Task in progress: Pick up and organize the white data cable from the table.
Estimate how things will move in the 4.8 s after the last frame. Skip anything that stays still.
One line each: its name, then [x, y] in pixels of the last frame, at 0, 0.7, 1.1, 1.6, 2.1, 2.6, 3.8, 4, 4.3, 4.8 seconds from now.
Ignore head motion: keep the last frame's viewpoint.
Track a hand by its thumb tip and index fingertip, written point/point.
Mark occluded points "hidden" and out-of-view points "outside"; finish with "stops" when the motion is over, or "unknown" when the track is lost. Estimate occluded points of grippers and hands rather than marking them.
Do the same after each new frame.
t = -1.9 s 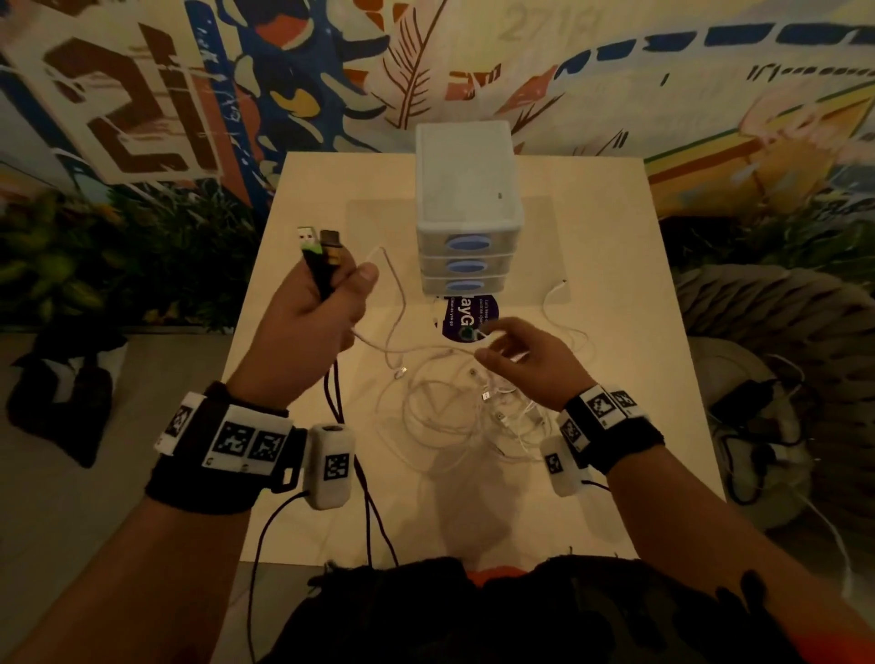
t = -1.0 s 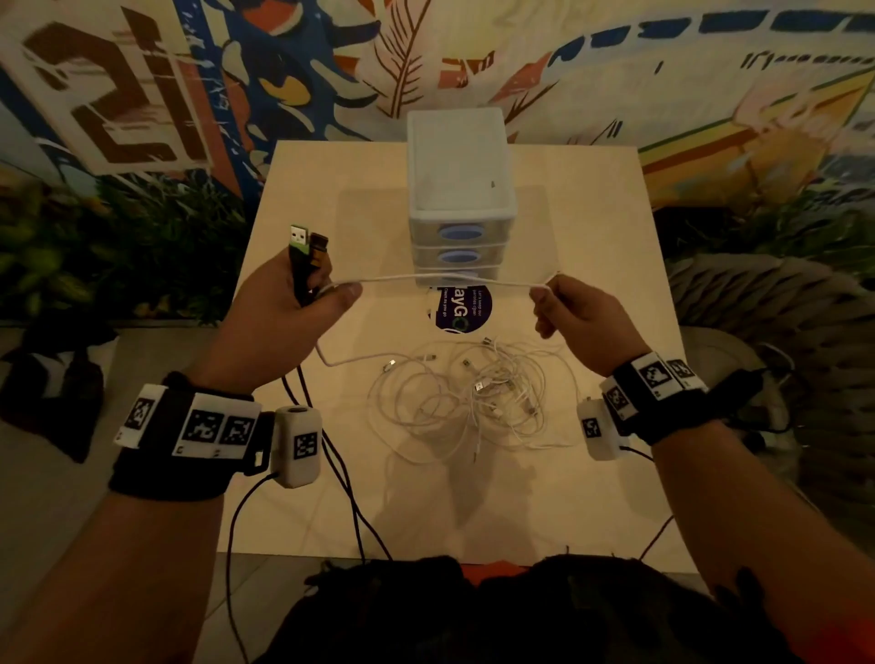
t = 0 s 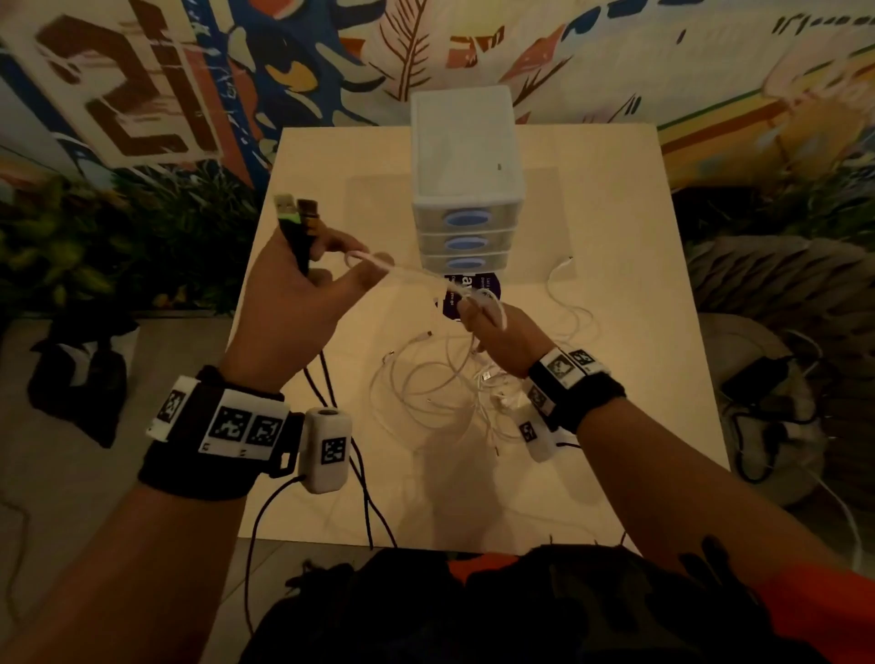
bunch of black cables: [323, 381] [366, 425] [453, 344] [361, 380] [313, 482] [250, 504] [357, 544] [372, 530] [363, 521] [367, 482]
white USB data cable: [444, 281] [432, 255] [386, 266] [291, 358] [599, 261] [421, 494] [562, 537] [486, 462] [436, 416] [490, 536]
left hand: [379, 254]/[343, 258] [441, 360]/[410, 333] [481, 339]/[471, 339] [385, 251]/[373, 291] [405, 441]/[361, 435] [381, 394]/[395, 380] [435, 395]/[475, 397] [417, 358]/[471, 351] [380, 325]/[426, 357] [340, 275]/[355, 328]
right hand: [461, 302]/[463, 328] [493, 284]/[476, 306] [473, 269]/[467, 302] [462, 357]/[468, 389] [664, 241]/[638, 284] [411, 406]/[452, 436] [530, 373]/[500, 360] [447, 409]/[457, 414] [436, 413]/[450, 435] [466, 484]/[471, 384]

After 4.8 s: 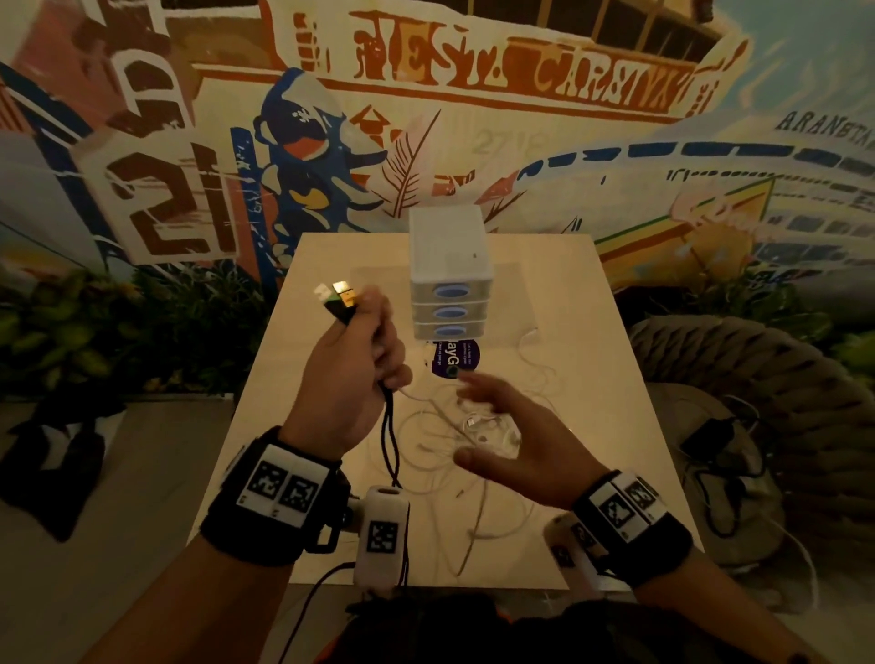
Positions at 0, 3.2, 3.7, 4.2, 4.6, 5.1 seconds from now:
bunch of black cables: [390, 435] hidden hidden [341, 424] [358, 416] [324, 473]
white USB data cable: [479, 472] hidden hidden [333, 447] [362, 477] [345, 518]

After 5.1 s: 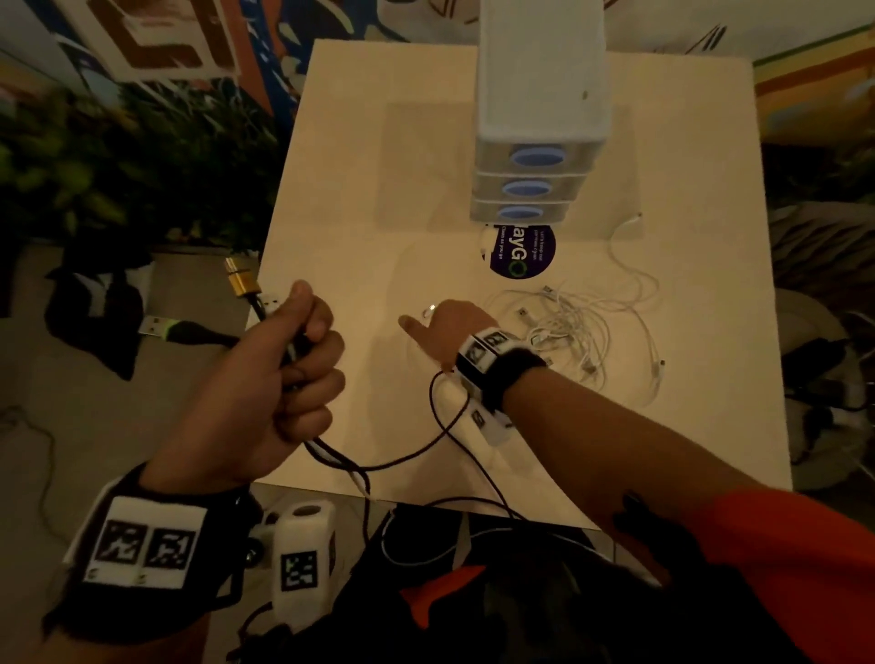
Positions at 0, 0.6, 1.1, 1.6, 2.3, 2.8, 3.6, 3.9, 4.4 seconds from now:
bunch of black cables: [358, 468] [293, 500] [314, 490] [373, 455] [353, 436] [374, 412] [442, 416] [478, 401] [470, 374]
white USB data cable: [390, 541] [330, 523] [321, 524] [371, 534] [344, 478] [378, 461] [427, 493] [430, 489] [435, 484]
thin white USB data cable: [432, 311] [425, 338] [419, 361] [459, 438] [534, 380] [613, 322] [794, 201] [845, 181] [851, 224]
tangle of white cables: [563, 335] [563, 335] [563, 335] [563, 335] [553, 347] [556, 346] [584, 350] [617, 369] [617, 369]
left hand: [302, 282]/[310, 341] [274, 310]/[276, 367] [329, 319]/[349, 359] [423, 361]/[417, 391] [340, 277]/[332, 319] [327, 231]/[318, 289] [496, 325]/[438, 330] [586, 358]/[549, 332] [572, 278]/[556, 292]
right hand: [403, 316]/[434, 332] [410, 335]/[432, 321] [399, 368]/[417, 356] [407, 404]/[418, 389] [549, 369]/[550, 369] [583, 350]/[579, 358] [629, 299]/[608, 312] [618, 268]/[597, 284] [605, 298]/[596, 286]

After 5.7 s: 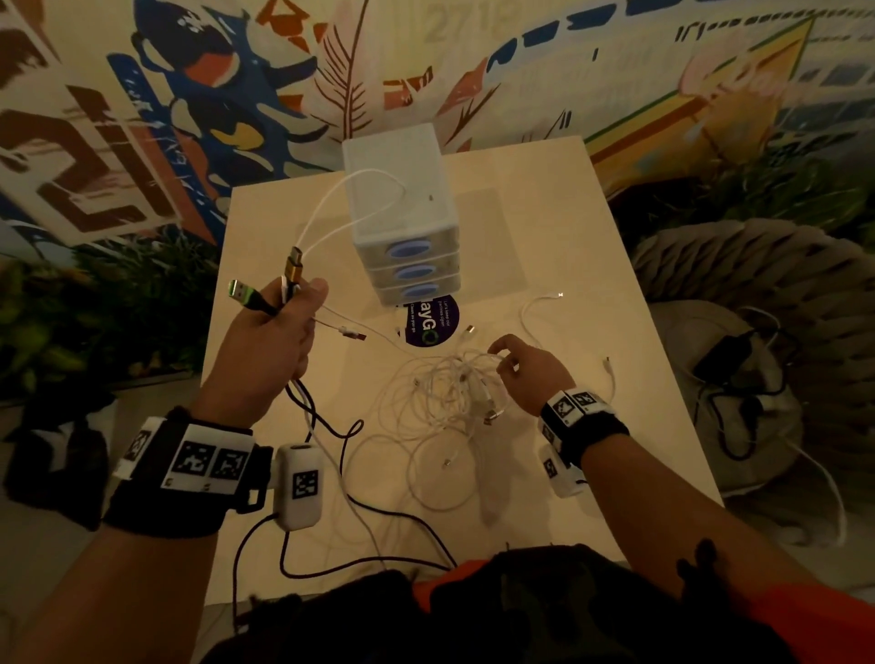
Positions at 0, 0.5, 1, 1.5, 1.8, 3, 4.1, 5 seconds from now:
bunch of black cables: [342, 435] [355, 446] [402, 505] [397, 490] [364, 470] [408, 455] [384, 461] [373, 419]
white USB data cable: [353, 504] hidden hidden hidden hidden hidden [374, 529] [392, 512]
thin white USB data cable: [390, 181] [441, 259] [539, 412] [562, 458] [543, 453] [445, 371] [459, 295] [467, 286]
tangle of white cables: [451, 394] [443, 409] [432, 392] [448, 373] [463, 365] [470, 382] [424, 430] [424, 430]
left hand: [317, 283]/[298, 310] [400, 343]/[370, 367] [424, 485]/[433, 486] [408, 486]/[413, 457] [361, 418]/[371, 391] [444, 349]/[439, 350] [421, 348]/[418, 352] [431, 298]/[437, 301]
right hand: [505, 363]/[492, 356] [444, 365]/[443, 399] [421, 371]/[428, 392] [453, 363]/[445, 358] [457, 359]/[450, 348] [467, 360]/[459, 368] [488, 289]/[474, 290] [379, 376]/[380, 378]

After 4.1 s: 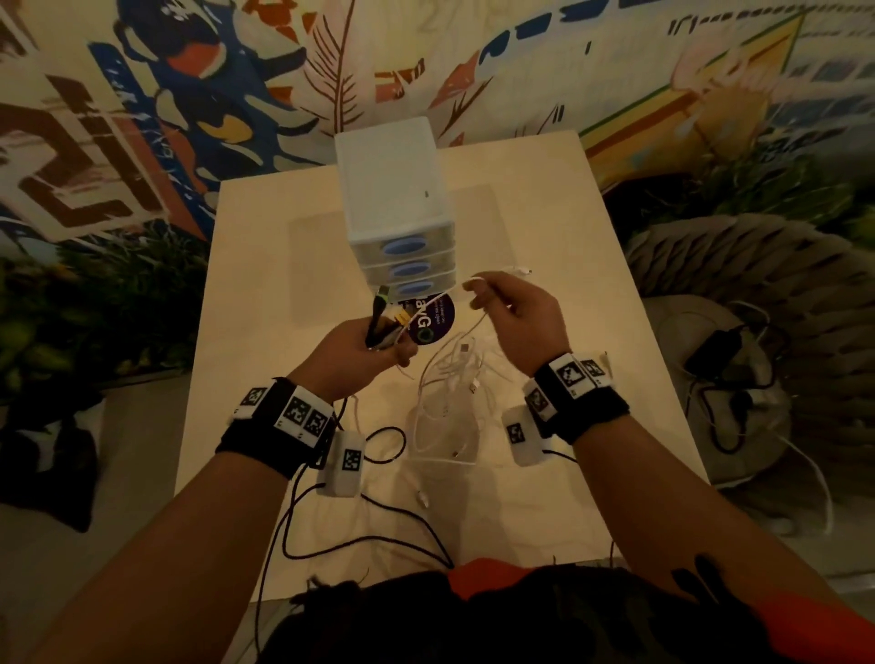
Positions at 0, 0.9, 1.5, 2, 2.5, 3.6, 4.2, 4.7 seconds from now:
bunch of black cables: [376, 459] [364, 416] [361, 434] [366, 430] [380, 454] [338, 415] [346, 417] [330, 413]
white USB data cable: [366, 527] [384, 511] [378, 513] [374, 514] hidden [362, 493] [369, 490] [367, 487]
thin white USB data cable: [451, 290] [459, 280] [452, 253] [463, 299] [469, 260] [417, 193] [432, 212] [421, 213]
tangle of white cables: [451, 386] [451, 386] [451, 386] [451, 386] [451, 386] [437, 416] [435, 432] [460, 407]
left hand: [413, 344]/[410, 348] [422, 293]/[429, 296] [396, 315]/[400, 308] [415, 329]/[409, 289] [420, 356]/[419, 352] [330, 283]/[326, 288] [337, 285]/[335, 284] [295, 268]/[295, 262]
right hand: [480, 284]/[467, 285] [370, 373]/[372, 374] [433, 296]/[425, 275] [412, 329]/[406, 335] [424, 285]/[405, 296] [457, 382]/[445, 373] [449, 409]/[420, 407] [524, 344]/[520, 332]

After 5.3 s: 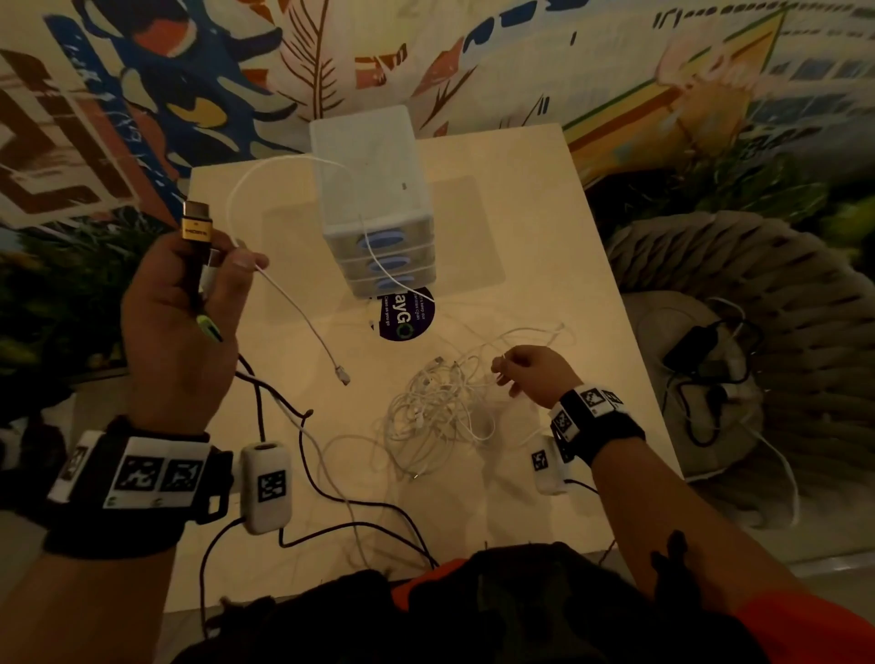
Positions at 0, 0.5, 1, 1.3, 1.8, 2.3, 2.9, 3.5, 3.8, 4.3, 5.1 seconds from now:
bunch of black cables: [301, 418] [299, 413] [355, 430] [372, 427] [376, 429] [353, 413] [306, 425] [185, 485] [169, 519] [179, 615] [319, 586]
white USB data cable: [342, 500] [334, 497] hidden hidden hidden hidden [328, 489] [233, 565] [201, 625] outside hidden
thin white USB data cable: [366, 240] [401, 256] [463, 268] [465, 263] [496, 301] [468, 291] [435, 279] [328, 301] [286, 363] [352, 645] [382, 471]
left hand: [239, 248]/[237, 246] [244, 269]/[248, 270] [420, 357]/[398, 345] [446, 359]/[442, 342] [436, 353]/[438, 346] [410, 332]/[408, 324] [322, 291]/[340, 294] [61, 255]/[129, 269] [139, 329]/[187, 352] [280, 489]/[308, 516] [269, 374]/[335, 419]
right hand: [497, 359]/[495, 372] [485, 327]/[482, 337] [448, 302]/[451, 312] [441, 307]/[445, 316] [434, 384]/[437, 380] [416, 375]/[416, 361] [492, 294]/[478, 299] [686, 432]/[682, 406] [671, 428]/[679, 417] [300, 441]/[287, 442] [366, 485]/[373, 501]

